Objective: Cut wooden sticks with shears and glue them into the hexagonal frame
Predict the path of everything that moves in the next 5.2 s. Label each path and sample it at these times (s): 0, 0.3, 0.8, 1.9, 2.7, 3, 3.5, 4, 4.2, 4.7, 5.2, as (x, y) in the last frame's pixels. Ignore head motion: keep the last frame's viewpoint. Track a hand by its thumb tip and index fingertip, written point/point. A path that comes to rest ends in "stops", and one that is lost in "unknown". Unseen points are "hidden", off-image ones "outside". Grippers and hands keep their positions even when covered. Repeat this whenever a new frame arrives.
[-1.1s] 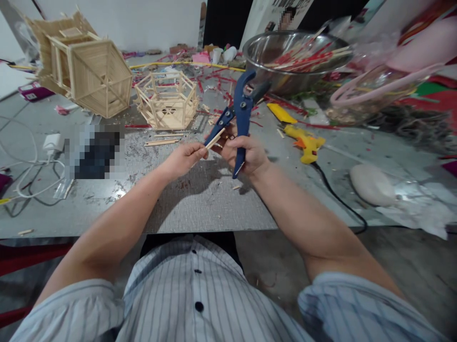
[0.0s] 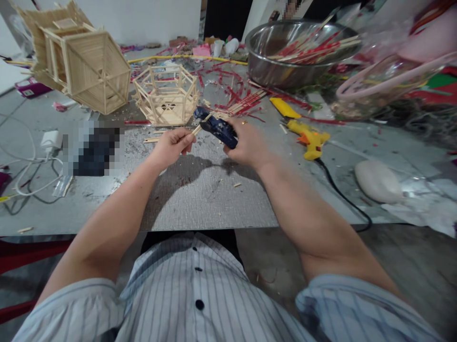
short wooden stick: (198, 127) (198, 128) (196, 128) (192, 128) (191, 126) (187, 125) (186, 120) stops
left hand: (198, 135)/(191, 146) (197, 135)/(190, 147) (195, 135)/(190, 146) (189, 135)/(188, 144) (192, 135)/(190, 137) (192, 131)/(188, 134) (187, 122)/(185, 134) (190, 120)/(185, 134) (192, 120)/(188, 137) (191, 123)/(182, 140) (191, 124)/(181, 141)
right hand: (224, 148)/(216, 121) (223, 148)/(217, 122) (222, 148)/(217, 126) (220, 148)/(217, 139) (219, 147)/(217, 142) (217, 148)/(213, 134) (217, 147)/(214, 132) (217, 145)/(216, 129) (219, 145)/(217, 127) (220, 146)/(215, 130) (220, 145)/(216, 136)

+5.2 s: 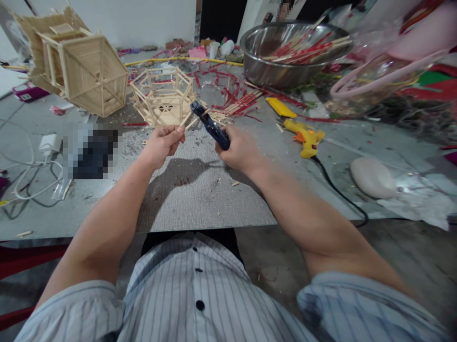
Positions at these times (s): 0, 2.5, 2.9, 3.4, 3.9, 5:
blue shears: (210, 124) (223, 146) stops
short wooden stick: (184, 122) (174, 143) (170, 145) (164, 147) stops
long wooden chopstick: hidden hidden (233, 95) (232, 118) (231, 118) (241, 105)
red and clear plastic wrapper: hidden (232, 107) (217, 109) (224, 126) (219, 129) (199, 131)
red and clear plastic wrapper: hidden hidden (223, 102) (228, 111) (198, 124) (220, 159)
left hand: (188, 125)/(179, 142) (167, 146)/(169, 145) (190, 133)/(185, 117) (210, 148)/(209, 162) (209, 145)/(207, 159) (187, 145)/(186, 148)
right hand: (217, 146)/(213, 137) (235, 95)/(231, 95) (251, 75)/(249, 75) (229, 113)/(227, 126) (206, 136)/(209, 145) unknown

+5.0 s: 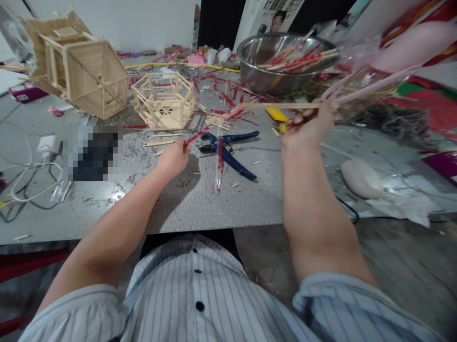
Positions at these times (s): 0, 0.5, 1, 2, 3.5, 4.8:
long wooden chopstick: (241, 110) (244, 105) (241, 115) (224, 130) (197, 116) (186, 140)
spare wooden chopsticks: hidden (246, 112) (239, 108) (229, 124) (225, 123) (222, 123)
red and clear plastic wrapper: (200, 134) (227, 163) (244, 217) (262, 241) (262, 241) hidden
red and clear plastic wrapper: (220, 161) (216, 151) (250, 212) (255, 258) (255, 258) hidden
left hand: (188, 148)/(186, 151) (217, 174)/(208, 168) (228, 229)/(231, 233) (194, 149)/(193, 152) (182, 143)/(178, 149) (166, 150)/(166, 149)

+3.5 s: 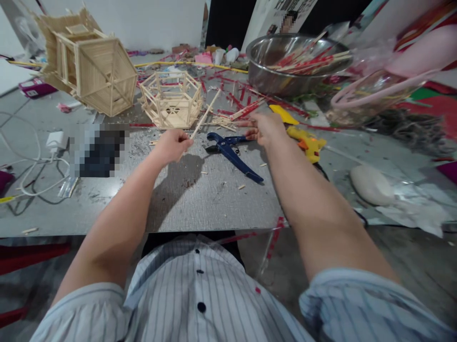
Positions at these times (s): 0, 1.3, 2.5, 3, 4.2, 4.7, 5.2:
blue shears: (228, 149) (228, 149) (228, 149) (228, 149) (229, 152) (228, 124) (249, 105)
short wooden stick: hidden hidden (208, 149) (208, 149) (193, 145) (190, 137) (197, 144)
long wooden chopstick: (205, 115) (192, 139) (214, 113) (216, 113) (204, 106) (198, 91) (209, 103)
left hand: (189, 142)/(185, 148) (172, 149)/(171, 148) (207, 157)/(201, 160) (207, 158)/(205, 162) (195, 140)/(196, 148) (193, 134)/(195, 141) (201, 140)/(200, 147)
right hand: (249, 115)/(246, 118) (216, 151)/(213, 151) (203, 150)/(202, 150) (203, 147)/(204, 149) (222, 142)/(230, 143) (232, 135)/(236, 141) (243, 114)/(249, 134)

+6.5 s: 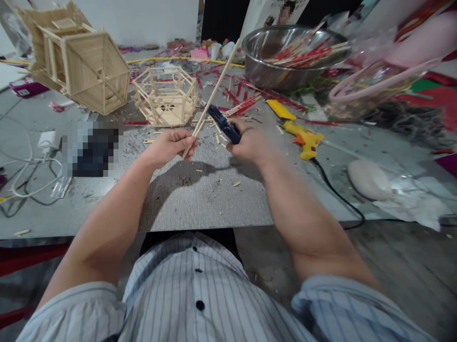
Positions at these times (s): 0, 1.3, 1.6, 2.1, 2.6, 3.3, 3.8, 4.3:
blue shears: (224, 124) (220, 129) (219, 129) (218, 130) (215, 133) (223, 120) (220, 121) (211, 128)
long wooden chopstick: (213, 97) (222, 106) (219, 105) (215, 111) (211, 115) (221, 104) (225, 99) (223, 98)
left hand: (199, 138)/(195, 148) (203, 144)/(199, 153) (203, 145)/(198, 153) (200, 145)/(195, 153) (195, 146)/(193, 153) (183, 149)/(186, 144) (193, 138)/(194, 124) (194, 125)/(194, 133)
right hand: (229, 144)/(219, 123) (230, 149)/(221, 144) (229, 149)/(225, 148) (223, 147)/(226, 148) (221, 149)/(223, 150) (223, 139)/(225, 141) (222, 141)/(223, 142) (215, 147)/(215, 145)

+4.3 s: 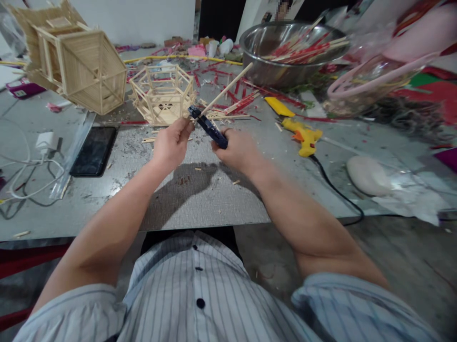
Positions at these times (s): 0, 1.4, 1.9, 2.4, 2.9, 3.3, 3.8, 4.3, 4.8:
blue shears: (208, 126) (207, 128) (207, 128) (207, 125) (212, 127) (216, 140) (212, 135) stops
long wooden chopstick: (220, 96) (218, 97) (219, 95) (218, 96) (205, 68) (213, 113) (208, 134) (205, 141) (205, 142)
left hand: (192, 124)/(192, 132) (196, 121)/(189, 140) (196, 120)/(190, 140) (197, 121)/(189, 138) (186, 112)/(186, 133) (189, 133)/(187, 141) (192, 139)/(189, 148) (196, 142)/(195, 153) (196, 143)/(192, 154)
right hand: (213, 145)/(214, 144) (213, 146)/(212, 138) (213, 146)/(212, 141) (211, 144)/(210, 132) (219, 148)/(210, 125) (212, 152)/(223, 129) (208, 137)/(205, 130) (205, 140)/(207, 142) (204, 141)/(211, 146)

